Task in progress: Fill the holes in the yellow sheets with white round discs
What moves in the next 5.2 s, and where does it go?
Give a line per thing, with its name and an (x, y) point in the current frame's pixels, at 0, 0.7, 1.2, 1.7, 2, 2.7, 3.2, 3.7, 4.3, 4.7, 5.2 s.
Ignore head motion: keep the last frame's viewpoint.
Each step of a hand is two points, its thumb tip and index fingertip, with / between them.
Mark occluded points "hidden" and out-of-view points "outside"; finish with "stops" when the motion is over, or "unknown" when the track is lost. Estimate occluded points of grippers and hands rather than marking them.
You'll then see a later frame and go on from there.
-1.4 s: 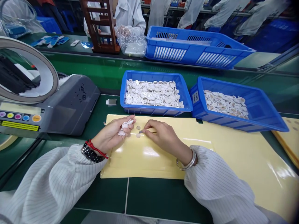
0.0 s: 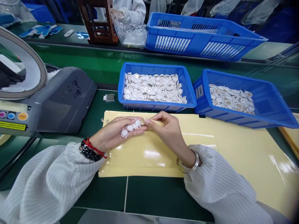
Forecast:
small blade tool with yellow handle: (156, 123) (154, 125) (153, 125) (153, 125) (156, 120) (228, 98) (145, 124) (150, 122) (155, 120) (149, 120) (149, 120)
handful of white round discs: (130, 128) (131, 131) (131, 131) (130, 131) (131, 132) (136, 138) (124, 123) (123, 121) (127, 123) (127, 125) (127, 125)
left hand: (138, 120)/(145, 120) (139, 123)/(146, 123) (139, 123)/(145, 123) (139, 123)/(145, 123) (142, 125)/(147, 126) (145, 130)/(157, 130) (134, 117)/(141, 110) (131, 110)/(136, 114) (133, 115)/(139, 116) (134, 117)/(140, 119) (134, 117)/(140, 118)
right hand: (145, 120)/(151, 123) (141, 123)/(149, 125) (142, 123)/(148, 125) (141, 124)/(149, 126) (146, 120)/(152, 121) (211, 95)/(222, 88) (142, 126)/(141, 129) (149, 119)/(150, 123) (142, 120)/(152, 121) (137, 117)/(146, 120) (137, 117)/(146, 120)

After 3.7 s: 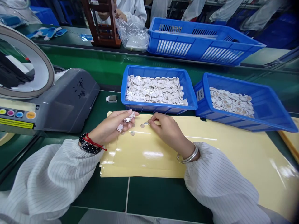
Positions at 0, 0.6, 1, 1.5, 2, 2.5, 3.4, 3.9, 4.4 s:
handful of white round discs: (126, 121) (130, 123) (129, 126) (129, 126) (129, 126) (129, 126) (129, 126) (129, 128) (124, 119)
left hand: (134, 111)/(139, 115) (135, 116)/(141, 118) (136, 118)/(142, 120) (136, 118)/(142, 120) (136, 118)/(143, 120) (136, 118)/(142, 119) (137, 118)/(143, 119) (137, 120)/(144, 119) (132, 112)/(133, 112)
right hand: (151, 120)/(152, 124) (144, 121)/(154, 122) (139, 118)/(148, 121) (139, 118)/(148, 121) (139, 118)/(148, 121) (139, 118)/(148, 121) (139, 119)/(148, 122) (148, 117)/(148, 116) (150, 124)/(149, 123)

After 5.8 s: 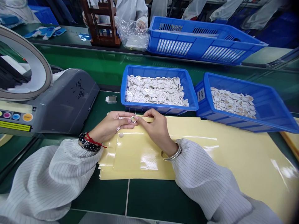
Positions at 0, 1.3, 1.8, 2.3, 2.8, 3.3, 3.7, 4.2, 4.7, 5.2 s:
handful of white round discs: (127, 121) (128, 121) (127, 120) (121, 114) (125, 116) (128, 118) stops
left hand: (134, 120)/(136, 116) (135, 121)/(137, 117) (137, 120)/(139, 114) (125, 117)/(130, 112) (131, 116)/(132, 111) (128, 114)/(133, 116) (128, 116)/(133, 116) (130, 117)/(133, 116) (132, 117)/(135, 117) (134, 118)/(135, 117)
right hand: (136, 117)/(144, 119) (137, 117)/(144, 119) (133, 126)/(134, 122) (223, 86)/(217, 88) (141, 122)/(139, 123) (136, 125)/(144, 124) (141, 119)/(142, 123) (136, 122)/(143, 123) (134, 117)/(141, 119) (133, 117)/(140, 118)

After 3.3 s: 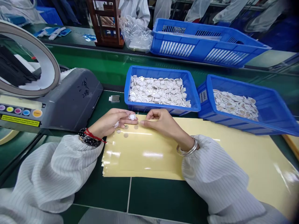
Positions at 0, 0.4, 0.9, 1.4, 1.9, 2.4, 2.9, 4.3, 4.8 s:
small blade tool with yellow handle: (150, 121) (148, 121) (150, 120) (148, 118) (147, 118) (147, 118) (159, 115) (146, 123) (147, 119)
handful of white round discs: (131, 117) (131, 117) (132, 117) (133, 118) (132, 118) (133, 118) (118, 126) (132, 114) (132, 117)
left hand: (131, 114)/(136, 115) (131, 116)/(135, 115) (133, 116)/(136, 115) (134, 116)/(137, 116) (137, 117)/(138, 116) (137, 117)/(138, 116) (136, 113)/(139, 111) (131, 110)/(136, 114) (132, 114)/(137, 116)
right hand: (139, 124)/(146, 123) (144, 119)/(145, 123) (138, 121)/(146, 122) (136, 116)/(143, 118) (136, 116)/(142, 118) (135, 116)/(142, 118) (149, 107)/(149, 110) (132, 127)/(142, 125) (135, 117)/(143, 119)

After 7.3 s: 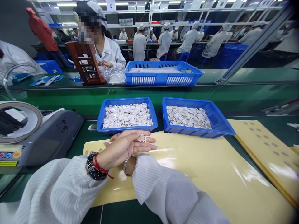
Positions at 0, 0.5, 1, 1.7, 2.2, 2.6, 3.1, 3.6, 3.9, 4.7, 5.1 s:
small blade tool with yellow handle: hidden hidden hidden (106, 148) (111, 147) (112, 147) (111, 146) (112, 146) (112, 145) stops
handful of white round discs: (142, 139) (163, 134) hidden hidden hidden hidden hidden hidden hidden hidden hidden
white round disc: hidden hidden hidden (108, 130) (99, 142) (99, 142) (96, 141) (97, 141) (97, 142) (97, 143) (100, 146)
left hand: (144, 133)/(152, 134) (174, 131)/(175, 132) (140, 109)/(144, 110) (109, 128)/(110, 127) (96, 142)/(100, 137) (94, 140)/(99, 137) (93, 139)/(98, 136) (95, 140)/(98, 136) (96, 140)/(99, 138) (95, 141)/(99, 138) (99, 144)/(103, 141)

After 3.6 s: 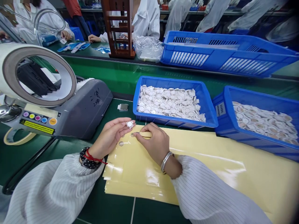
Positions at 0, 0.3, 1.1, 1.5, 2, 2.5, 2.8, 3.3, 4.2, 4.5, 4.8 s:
white round disc: (129, 124) (131, 126) (132, 128) (135, 133) (135, 133) (134, 133) (135, 133) (134, 136) stops
left hand: (128, 123)/(131, 119) (130, 124)/(133, 122) (131, 126)/(134, 122) (135, 130)/(138, 127) (134, 130)/(138, 127) (135, 131)/(137, 127) (136, 131)/(137, 127) (135, 134)/(138, 130) stops
right hand: (136, 132)/(143, 135) (137, 132)/(144, 134) (137, 132)/(145, 133) (138, 130)/(146, 133) (138, 129)/(145, 133) (138, 130)/(145, 133) (138, 129)/(146, 133) (138, 132)/(146, 135) (141, 127)/(142, 133) (137, 130)/(142, 133) (135, 133)/(143, 134)

